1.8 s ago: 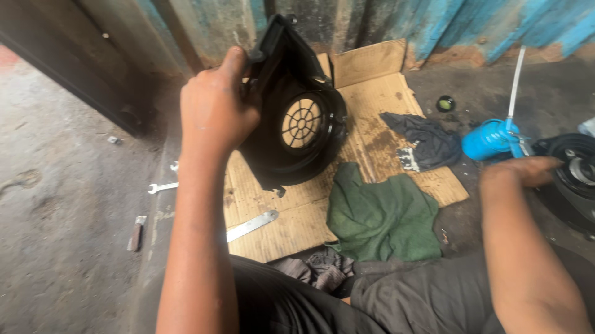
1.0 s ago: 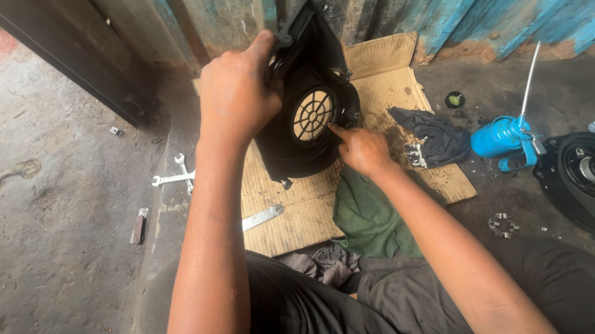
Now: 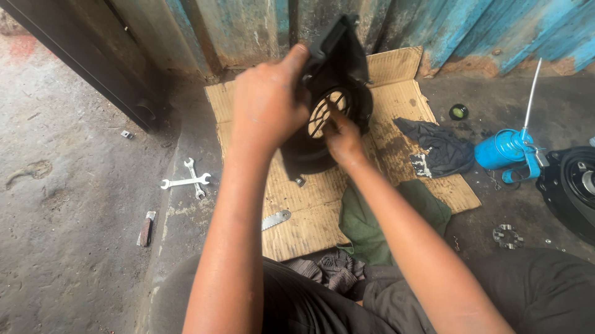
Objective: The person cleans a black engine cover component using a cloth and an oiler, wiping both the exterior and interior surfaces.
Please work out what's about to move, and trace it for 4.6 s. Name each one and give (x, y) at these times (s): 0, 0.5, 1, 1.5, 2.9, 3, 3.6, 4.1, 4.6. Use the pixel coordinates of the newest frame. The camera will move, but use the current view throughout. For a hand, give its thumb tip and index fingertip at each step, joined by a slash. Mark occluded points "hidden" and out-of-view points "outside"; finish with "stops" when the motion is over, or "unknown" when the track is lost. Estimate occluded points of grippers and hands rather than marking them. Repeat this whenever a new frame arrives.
blue oil can with long spout: (502, 149) (502, 149) (502, 149) (502, 149) (502, 149) (502, 149) (502, 149) (514, 139) (506, 162)
left hand: (297, 86)/(303, 53) (305, 87)/(312, 50) (302, 89)/(307, 48) (298, 88)/(305, 42) (291, 78)/(297, 35) (292, 82)/(299, 35) (295, 86)/(303, 33) (292, 78)/(289, 43) (288, 81)/(285, 51)
right hand: (326, 127)/(326, 99) (342, 154)/(337, 120) (329, 126)/(329, 99) (336, 155)/(332, 125) (355, 127)/(342, 111) (361, 120)/(343, 107) (367, 159)/(359, 142) (551, 137)/(553, 151) (539, 129)/(547, 140)

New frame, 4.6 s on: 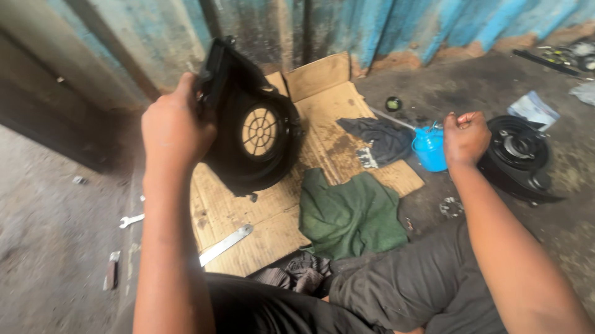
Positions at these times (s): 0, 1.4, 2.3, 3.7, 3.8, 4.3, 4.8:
black engine fan cover: (247, 117) (228, 110) (213, 109) (215, 111) stops
blue oil can with long spout: (430, 148) (344, 158) stops
left hand: (206, 110)/(197, 84) (163, 103)/(151, 79) (148, 103)/(131, 83) (154, 102)/(139, 78) (154, 107)/(142, 83) (156, 101)/(144, 77) (152, 103)/(143, 76)
right hand: (453, 114)/(461, 123) (372, 123)/(379, 124) (368, 125)/(376, 125) stops

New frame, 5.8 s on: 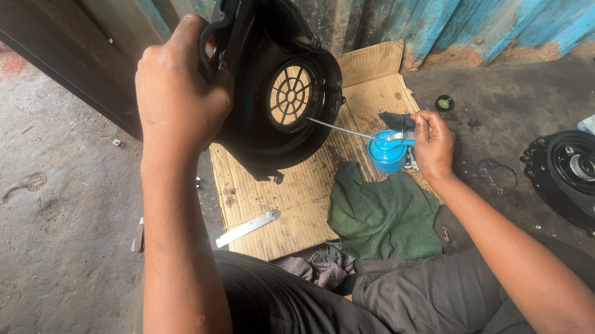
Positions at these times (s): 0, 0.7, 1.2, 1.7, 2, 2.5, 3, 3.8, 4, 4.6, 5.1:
black engine fan cover: (275, 83) (282, 88) (285, 90) (289, 86) (295, 90) (296, 88) (290, 80) (294, 74) (299, 88) (302, 94) (307, 92)
blue oil can with long spout: (388, 151) (468, 130) (487, 141) (477, 143) stops
left hand: (218, 67)/(210, 36) (234, 76)/(228, 47) (240, 78)/(235, 42) (245, 72)/(241, 40) (256, 78)/(252, 40) (255, 75)/(253, 35) (251, 75)/(249, 31) (254, 74)/(251, 33) (257, 81)/(258, 42) (257, 81)/(259, 31) (267, 79)/(264, 34)
right hand: (417, 118)/(414, 117) (551, 121)/(529, 123) (537, 147)/(542, 152) (343, 150)/(327, 122) (335, 147)/(322, 118) (314, 160)/(311, 131) (327, 109)/(321, 82) (302, 129)/(301, 98) (327, 96)/(326, 59) (359, 133)/(343, 112) (336, 154)/(324, 130)

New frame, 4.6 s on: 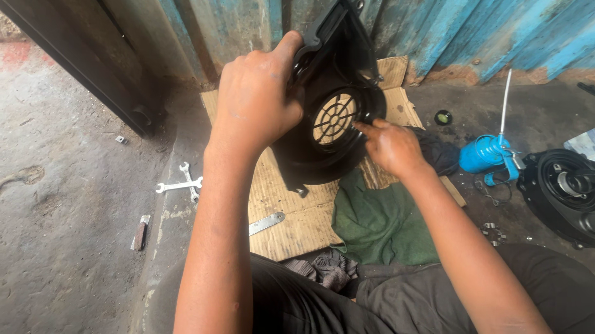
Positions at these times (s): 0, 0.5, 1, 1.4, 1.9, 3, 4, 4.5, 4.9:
black engine fan cover: (331, 100) (335, 99) (327, 114) (328, 113) (325, 111) (324, 111) (301, 100) (332, 115) (348, 114)
left hand: (288, 85)/(297, 39) (296, 85)/(300, 41) (301, 100)/(312, 66) (304, 100)/(317, 65) (300, 98)/(314, 60) (303, 100)/(314, 59) (269, 87)/(274, 44) (299, 101)/(303, 61) (320, 103)/(332, 61)
right hand: (370, 140)/(356, 119) (347, 160)/(336, 136) (319, 175)/(313, 150) (353, 151)/(338, 124) (337, 166)/(331, 137) (348, 162)/(340, 144) (359, 164)/(354, 157) (363, 181)/(353, 157) (325, 202)/(316, 185)

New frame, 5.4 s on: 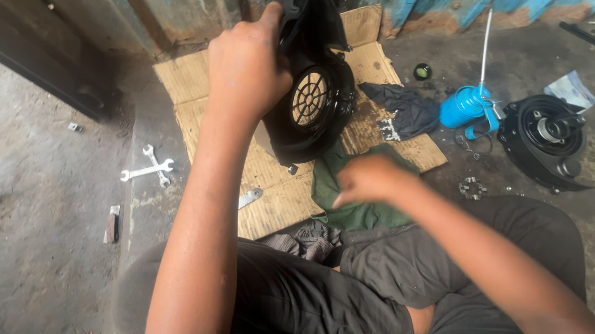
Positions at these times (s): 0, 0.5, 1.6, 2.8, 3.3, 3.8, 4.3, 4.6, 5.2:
black engine fan cover: (311, 79) (306, 81) (311, 78) (325, 74) (320, 61) (290, 103) (298, 101) (300, 101) (310, 89)
green cloth: (358, 197) (380, 159) (360, 161) (315, 161) (330, 129) (343, 151) (339, 157) (339, 157) (332, 173)
left hand: (273, 57)/(275, 19) (268, 60)/(267, 10) (279, 64)/(288, 14) (297, 93)/(295, 81) (300, 83)/(290, 77) (283, 51)/(249, 62) (239, 6)/(266, 43) (258, 56)/(273, 49) (274, 26)/(274, 21)
right hand: (339, 205)/(352, 187) (371, 116)/(371, 116) (328, 116)/(324, 108) (310, 92)/(296, 90) (340, 63)/(332, 58) (360, 115)/(356, 112) (353, 121)/(349, 117) (350, 120)/(346, 118) (327, 144)/(322, 145)

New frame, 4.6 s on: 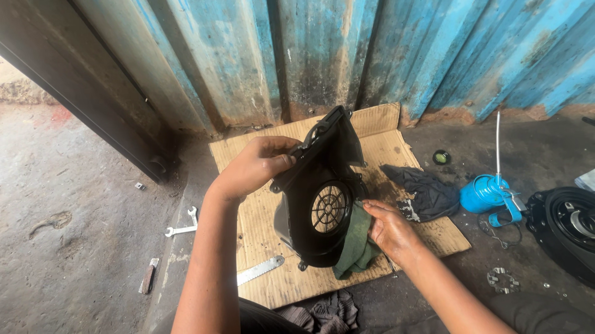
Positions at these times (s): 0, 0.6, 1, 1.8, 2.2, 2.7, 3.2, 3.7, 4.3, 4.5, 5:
black engine fan cover: (322, 189) (330, 185) (333, 187) (323, 182) (332, 184) (336, 190) (344, 190) (341, 188) (333, 190) stops
green cloth: (356, 241) (350, 254) (350, 255) (340, 228) (340, 227) (340, 233) (342, 243) (351, 226) (407, 218) (380, 252) (382, 248)
left hand: (290, 159)/(301, 152) (303, 140)/(304, 134) (311, 147)/(308, 136) (297, 151)/(302, 127) (303, 158)/(317, 128) (313, 167)/(328, 133) (315, 161)/(326, 132) (308, 161)/(325, 133) (302, 159)/(318, 130) (300, 158)/(317, 130) (298, 158)/(312, 129)
right hand: (367, 205)/(363, 203) (347, 224)/(343, 224) (347, 224)/(343, 225) (349, 206)/(348, 202) (353, 216)/(347, 207) (353, 225)/(355, 214) (344, 234)/(344, 228) (384, 198)/(378, 203) (480, 182)/(488, 172) (470, 185)/(469, 176) (387, 232)/(396, 219)

